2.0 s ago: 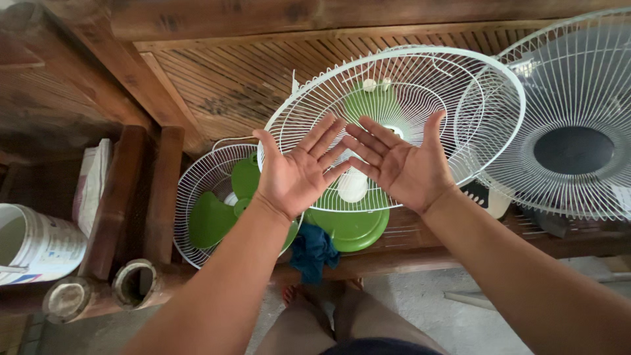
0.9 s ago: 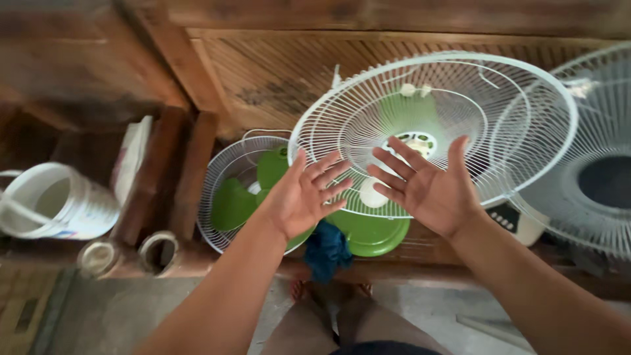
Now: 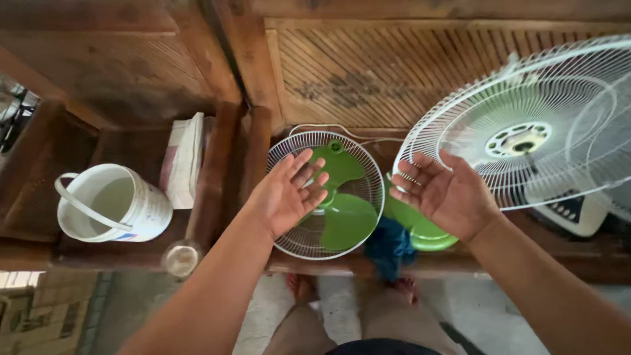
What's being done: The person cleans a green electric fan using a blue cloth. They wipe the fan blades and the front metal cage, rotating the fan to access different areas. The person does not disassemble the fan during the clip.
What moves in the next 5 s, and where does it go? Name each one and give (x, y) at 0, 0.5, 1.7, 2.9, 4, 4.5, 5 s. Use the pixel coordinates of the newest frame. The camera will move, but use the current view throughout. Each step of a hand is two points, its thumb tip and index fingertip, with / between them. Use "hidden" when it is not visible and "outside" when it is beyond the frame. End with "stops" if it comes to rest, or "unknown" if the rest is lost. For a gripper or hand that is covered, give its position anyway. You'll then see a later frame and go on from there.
green three-blade fan propeller: (328, 195) (328, 195) (307, 199) (418, 155) (560, 222) (548, 195) (546, 185)
left hand: (289, 158)/(310, 153) (270, 174)/(287, 171) (275, 217)/(279, 227) (409, 154)/(399, 144) (482, 116)/(484, 90) (487, 95)/(476, 75) (477, 98)/(469, 85)
right hand: (443, 153)/(417, 160) (367, 199)/(355, 203) (360, 221)/(361, 217) (459, 198)/(482, 160) (549, 229)/(563, 216) (542, 210)/(542, 200) (524, 197)/(538, 186)

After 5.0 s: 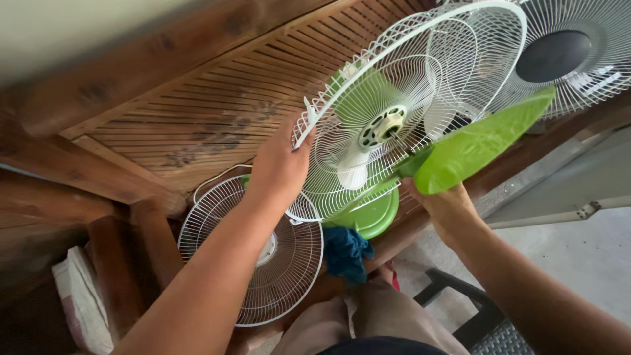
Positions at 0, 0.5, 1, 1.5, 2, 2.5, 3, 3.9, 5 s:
green three-blade fan propeller: (419, 163) (421, 148) (403, 140) (407, 144) (394, 142) (381, 147) (379, 163) stops
left hand: (313, 130)/(304, 116) (314, 131)/(307, 119) (305, 149)/(306, 120) (310, 145)/(308, 120) (307, 156)/(290, 135) (284, 181)/(264, 162) (269, 240)/(241, 227) (213, 301)/(191, 283) (180, 294)/(172, 284)
right hand: (409, 181)/(415, 164) (404, 173)/(431, 147) (394, 169)/(428, 140) (398, 159)/(419, 155) (418, 153)/(423, 152) (428, 153)/(420, 177) (417, 199)/(409, 174) (409, 204)/(422, 170) (278, 221)/(280, 212)

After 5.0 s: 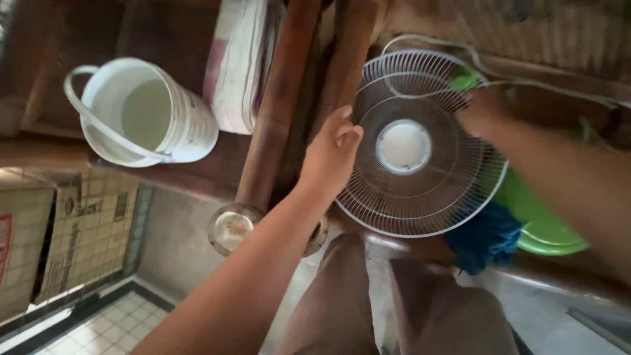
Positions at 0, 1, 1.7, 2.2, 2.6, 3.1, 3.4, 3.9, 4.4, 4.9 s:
small green blade cap: (463, 81) hidden hidden (385, 139) (422, 218) (451, 220) (450, 228) outside hidden hidden
blue cloth: (483, 238) (483, 238) (483, 238) (483, 238) (483, 238) (483, 238) (487, 216) outside hidden hidden
left hand: (359, 130)/(345, 109) (358, 133)/(350, 116) (361, 134)/(353, 120) (367, 136)/(354, 132) (410, 192)/(415, 190) (425, 183)/(436, 187) (420, 192)/(432, 193) outside outside unknown
right hand: (462, 114)/(467, 103) (451, 112)/(476, 89) (458, 132)/(488, 117) (384, 157)/(398, 139) (507, 233)/(507, 229) (515, 233)/(506, 227) (504, 209)/(503, 212) outside unknown

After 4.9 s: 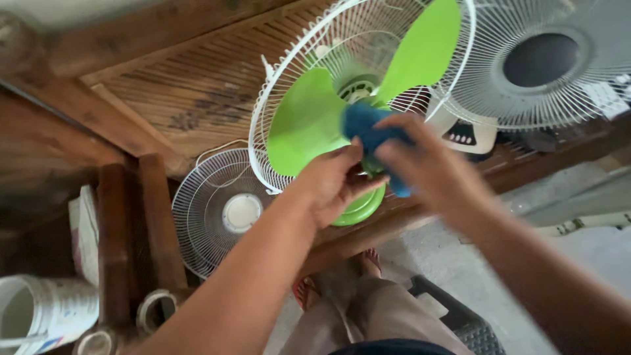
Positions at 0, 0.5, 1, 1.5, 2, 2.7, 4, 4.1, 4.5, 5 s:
small green blade cap: (371, 164) (371, 166) (359, 159) (369, 173) (369, 161) hidden hidden (401, 125) (414, 119) (422, 125)
blue cloth: (375, 136) (406, 168) (418, 188) (380, 207) (390, 196) (384, 180) (418, 126) (431, 129) (452, 147) (463, 144)
left hand: (358, 138)/(373, 140) (355, 149)/(367, 156) (344, 143)/(362, 141) (362, 153)/(373, 148) (359, 154)/(372, 155) (358, 155)/(375, 163) (383, 116)/(399, 126) (390, 114)/(405, 123) (398, 110)/(415, 115) (411, 117)/(424, 124)
right hand: (390, 157)/(389, 138) (414, 139)/(409, 135) (427, 153)/(416, 139) (394, 168)/(388, 155) (432, 148)/(416, 151) (385, 174)/(384, 155) (415, 100)/(409, 86) (419, 97)/(410, 92) (446, 110)/(442, 100) (449, 103)/(445, 92)

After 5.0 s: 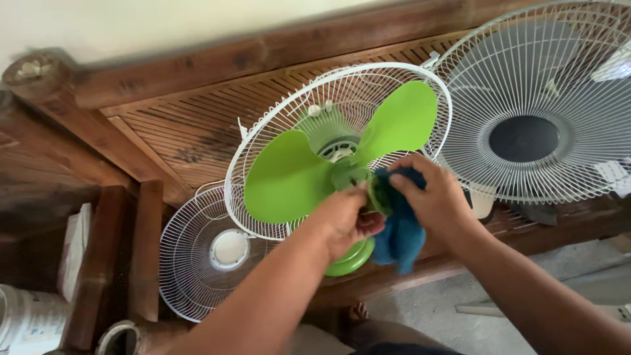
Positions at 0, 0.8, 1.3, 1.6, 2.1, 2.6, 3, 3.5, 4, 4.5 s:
small green blade cap: (376, 194) (358, 194) (359, 188) (359, 200) (358, 196) (351, 213) (368, 200) (379, 214) (374, 190) (374, 194)
blue cloth: (400, 222) (388, 238) (402, 226) (381, 220) (397, 241) (358, 264) (319, 273) (207, 253) (238, 245) (238, 245)
left hand: (366, 186)/(377, 194) (345, 187)/(361, 193) (340, 178)/(358, 190) (348, 188)/(364, 199) (339, 187)/(355, 198) (332, 207)/(352, 221) (329, 221)/(329, 243) (241, 230)/(218, 197) (268, 202)/(251, 188) (263, 201)/(252, 183)
right hand: (391, 181)/(390, 171) (391, 204)/(385, 194) (394, 197)/(390, 182) (375, 195)/(372, 181) (391, 210)/(385, 210) (355, 232)/(352, 206) (363, 210)/(363, 194) (371, 218)/(373, 211) (355, 203)/(390, 185) (363, 206)/(388, 198)

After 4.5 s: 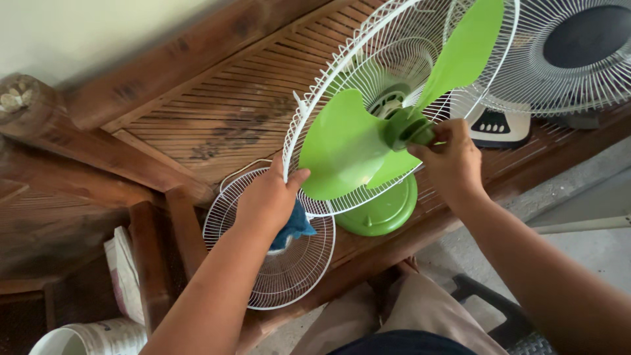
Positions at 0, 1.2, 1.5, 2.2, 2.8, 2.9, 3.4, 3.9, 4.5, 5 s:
right hand: (411, 149)/(437, 133) (414, 140)/(421, 148) (415, 147)/(423, 153) (433, 136)/(421, 141) (417, 137)/(428, 130) (418, 130)/(426, 126) (439, 126)/(423, 144) (426, 136)/(427, 145) (424, 135)/(426, 143) (426, 146)/(433, 133)

